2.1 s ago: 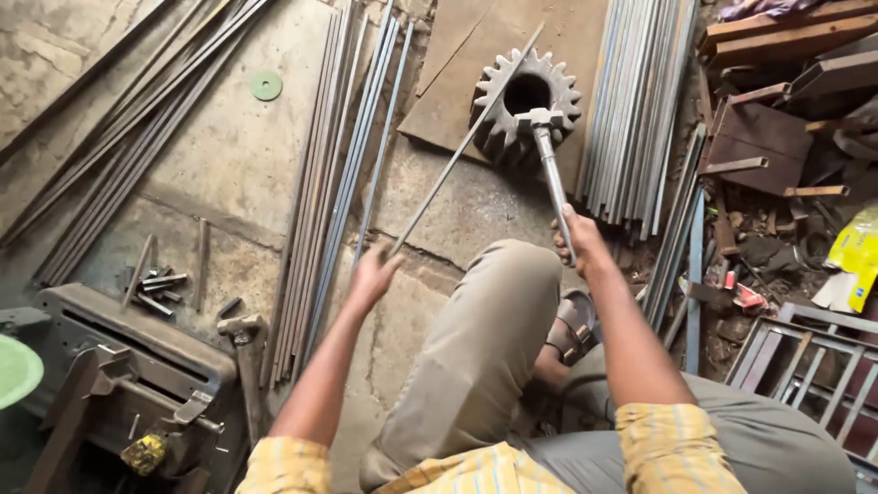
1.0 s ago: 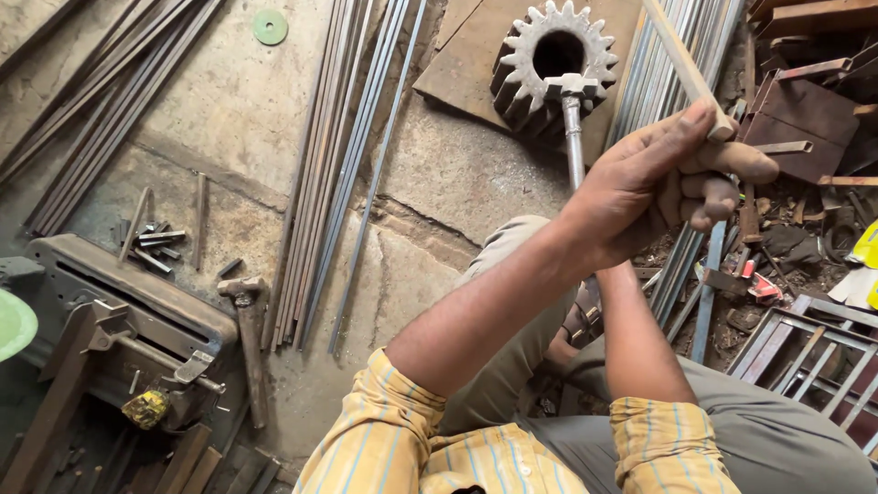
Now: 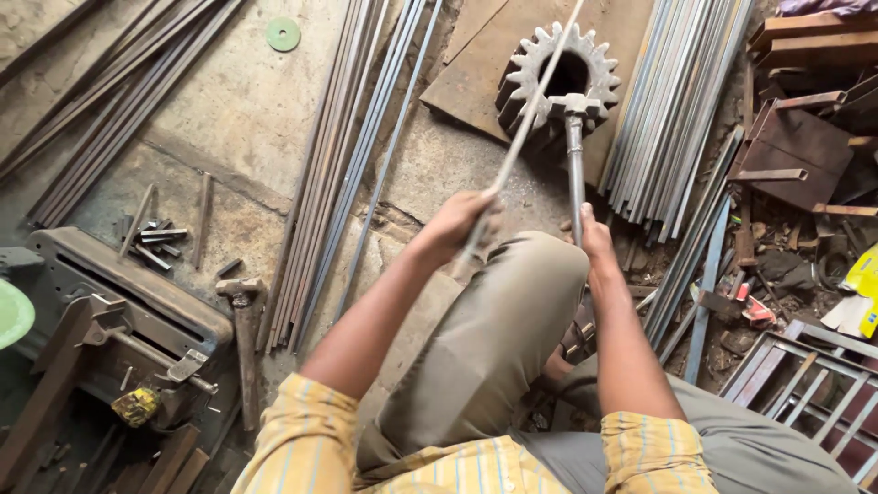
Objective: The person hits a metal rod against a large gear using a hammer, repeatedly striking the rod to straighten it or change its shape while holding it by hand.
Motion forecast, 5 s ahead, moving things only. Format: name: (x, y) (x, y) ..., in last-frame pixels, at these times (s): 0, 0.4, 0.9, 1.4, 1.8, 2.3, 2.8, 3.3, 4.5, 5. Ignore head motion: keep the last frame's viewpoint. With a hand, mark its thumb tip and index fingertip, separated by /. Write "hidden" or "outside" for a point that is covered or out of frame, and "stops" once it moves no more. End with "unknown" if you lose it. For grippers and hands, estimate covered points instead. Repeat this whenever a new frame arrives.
steel hammer: (575, 154) (606, 107) (584, 84) (580, 146) (578, 139) (573, 143) (590, 130) (583, 166) (596, 193) (589, 197)
brownish square metal rod: (523, 130) (509, 120) (501, 121) (580, 81) (660, 46) (664, 46) (658, 52) (533, 106) (559, 64) (612, 15)
left hand: (492, 191)/(495, 210) (427, 248)/(429, 261) (414, 267)/(414, 277) (561, 179)/(592, 155) (677, 122)/(713, 145) (685, 112)/(699, 169) (653, 135)/(679, 164) (450, 271)/(450, 237) (424, 215)/(451, 185) (475, 142)/(500, 110)
right hand: (589, 205)/(566, 228) (608, 187)/(588, 207) (584, 155)/(580, 174) (579, 223)/(576, 236) (569, 241)/(596, 221) (572, 234)/(566, 222) (587, 225)/(585, 235) (586, 221)/(577, 244) (592, 208)/(607, 206) (583, 210)/(597, 208)

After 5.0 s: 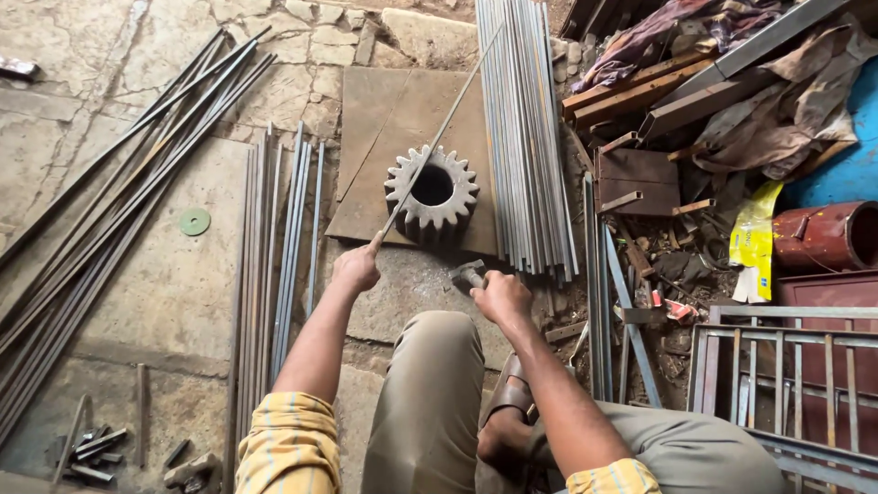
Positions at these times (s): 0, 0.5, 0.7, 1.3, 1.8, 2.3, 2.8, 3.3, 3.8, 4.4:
brownish square metal rod: (436, 141) (459, 122) hidden hidden hidden hidden hidden hidden hidden hidden
blue-grey square metal rod: (314, 254) (314, 254) (314, 254) (314, 254) (301, 269) (302, 273) (391, 184) (422, 184) (417, 202) (418, 203)
left hand: (367, 264)/(381, 232) (392, 230)/(402, 205) (473, 245)/(477, 204) (331, 303)/(300, 301) (306, 359)/(298, 360) (306, 363)/(303, 366) (387, 293)/(371, 266) (393, 307)/(396, 299) (384, 349)/(395, 328) (391, 352)/(396, 333)

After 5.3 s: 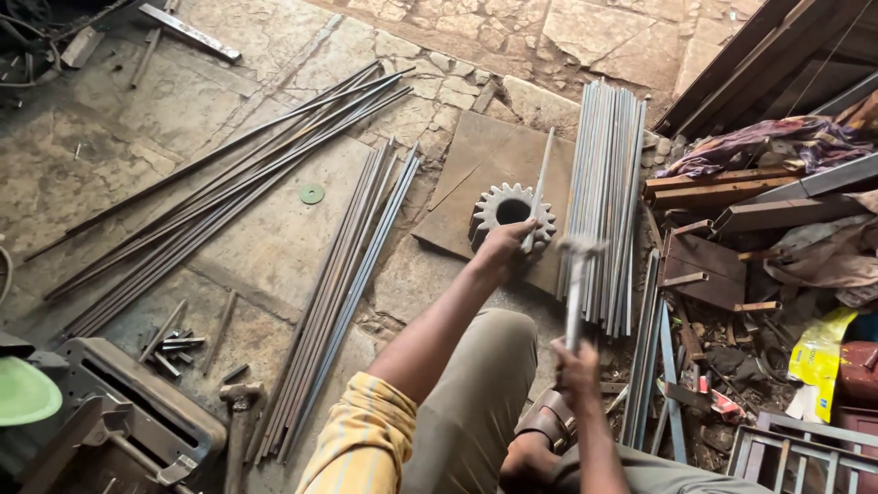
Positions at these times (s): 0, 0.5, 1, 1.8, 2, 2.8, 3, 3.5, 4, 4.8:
steel hammer: (576, 291) (648, 328) (636, 343) (684, 387) (719, 445) (710, 442) (599, 319) (550, 354) (497, 322) hidden
blue-grey square metal rod: (540, 185) (557, 181) (563, 177) (569, 179) (577, 178) (561, 173) (557, 157) (514, 203) (512, 172) (513, 151)
left hand: (532, 219)/(540, 225) (560, 208)/(579, 212) (573, 199)/(588, 205) (582, 197)/(606, 206) (591, 204)/(613, 212) (577, 201)/(604, 212) (574, 200)/(592, 210) (529, 262)/(535, 275) (518, 221)/(539, 211) (523, 185)/(553, 193)
right hand: (556, 342)/(562, 346) (635, 356)/(605, 356) (613, 371)/(599, 359) (655, 398)/(645, 385) (678, 424)/(671, 389) (673, 407)/(668, 367) (595, 320)/(584, 346) (545, 349)/(538, 375) (490, 349)/(484, 355) (497, 372)/(495, 374)

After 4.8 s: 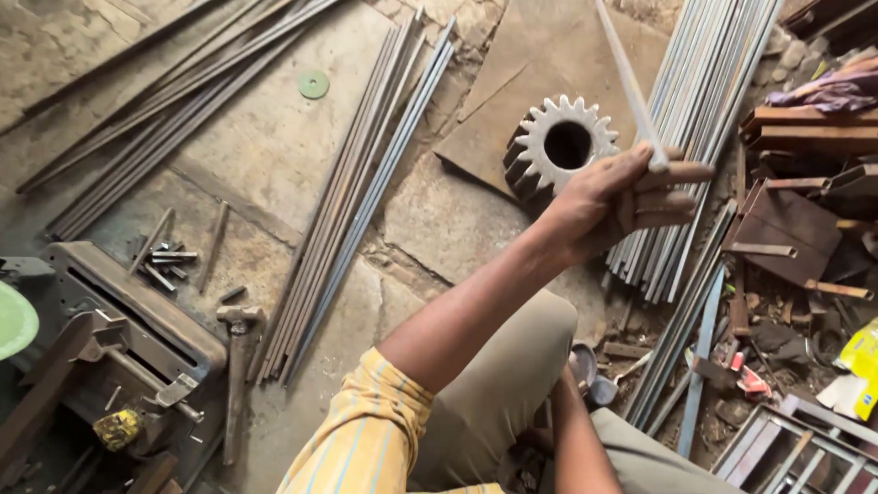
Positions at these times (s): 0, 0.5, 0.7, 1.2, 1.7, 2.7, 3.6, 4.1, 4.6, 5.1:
steel hammer: hidden hidden hidden (613, 245) (576, 160) (583, 209) (591, 243) (672, 156) (609, 147) (578, 164)
blue-grey square metal rod: (627, 75) (641, 80) (634, 85) (541, 143) (555, 124) (550, 156) (616, 137) (536, 151) (531, 173) (502, 196)
left hand: (641, 147)/(683, 161) (643, 116)/(691, 150) (637, 116)/(685, 142) (490, 240)/(497, 249) (509, 199)/(512, 209) (516, 236)/(513, 253) (610, 142)/(634, 165) (464, 257)/(456, 261) (438, 299)/(431, 301) (408, 330)/(401, 332)
right hand: (535, 323)/(531, 321) (538, 338)/(535, 332) (535, 348)/(530, 341) (601, 286)/(586, 298) (577, 199)/(574, 217) (581, 250)/(582, 280) (592, 264)/(576, 294) (647, 236)/(614, 252) (611, 207)/(594, 235) (582, 212)/(577, 244)

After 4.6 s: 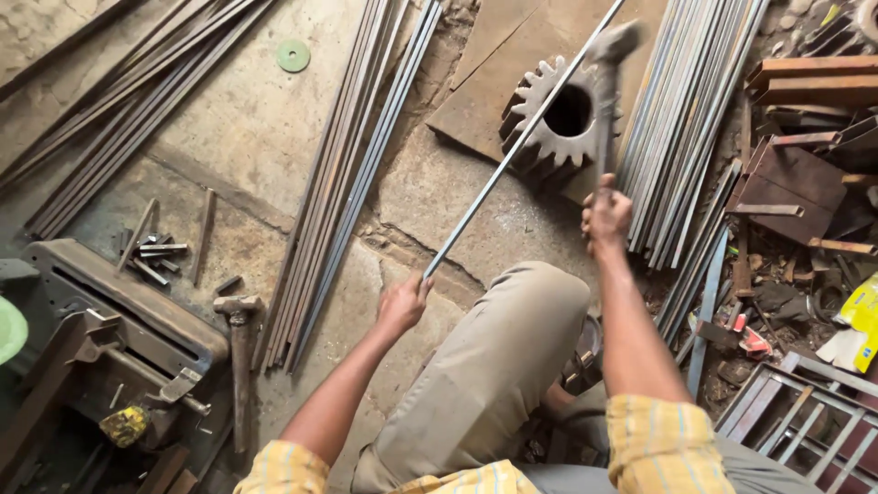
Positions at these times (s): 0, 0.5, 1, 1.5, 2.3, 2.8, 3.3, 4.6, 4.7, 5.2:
steel hammer: (606, 110) (573, 129) (583, 170) (586, 169) (587, 160) (683, 109) (600, 125) (573, 159) (574, 161) (640, 126)
blue-grey square metal rod: (521, 140) (491, 167) (531, 160) (692, 143) (636, 144) (515, 140) (491, 157) (703, 77) (699, 79) (540, 118)
left hand: (430, 280)/(422, 282) (401, 315)/(394, 317) (511, 223)/(519, 218) (697, 215)/(747, 237) (632, 187)/(691, 220) (418, 269)/(410, 271) (390, 307)/(381, 308) (713, 110)/(733, 162) (712, 113)/(733, 159) (472, 229)/(468, 237)
right hand: (609, 177)/(591, 205) (577, 181)/(573, 216) (584, 224)/(580, 258) (583, 231)/(577, 259) (587, 229)/(577, 258) (661, 195)/(627, 211) (588, 192)/(577, 223) (572, 241)/(570, 256) (573, 239)/(568, 257) (630, 212)/(603, 237)

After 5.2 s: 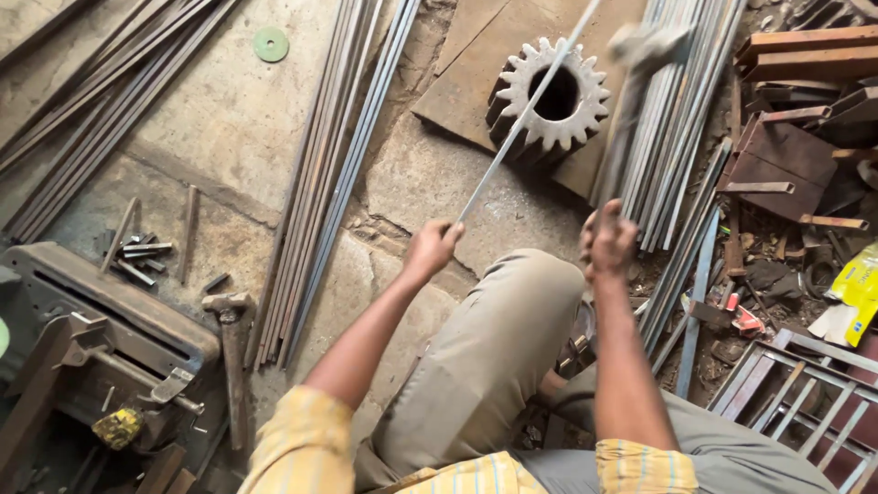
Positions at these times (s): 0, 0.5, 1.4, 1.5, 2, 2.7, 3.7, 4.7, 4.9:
steel hammer: (624, 117) (559, 116) (584, 151) (573, 159) (567, 132) (567, 129) (574, 161) (563, 159) (566, 194)
blue-grey square metal rod: (525, 113) (529, 80) (541, 73) (540, 86) (669, 36) (668, 31) (543, 99) (543, 73) (570, 71)
left hand: (462, 226)/(459, 234) (453, 178)/(446, 183) (483, 179)/(470, 189) (494, 189)/(483, 201) (682, 77)/(711, 105) (673, 81)/(697, 101) (527, 173)/(531, 192) (477, 178)/(468, 181) (475, 168)/(463, 173)
right hand: (617, 203)/(592, 229) (570, 168)/(567, 202) (577, 214)/(575, 247) (575, 216)/(574, 249) (573, 230)/(566, 243) (573, 218)/(564, 250) (584, 221)/(570, 253) (560, 220)/(565, 243) (555, 261)/(556, 284)

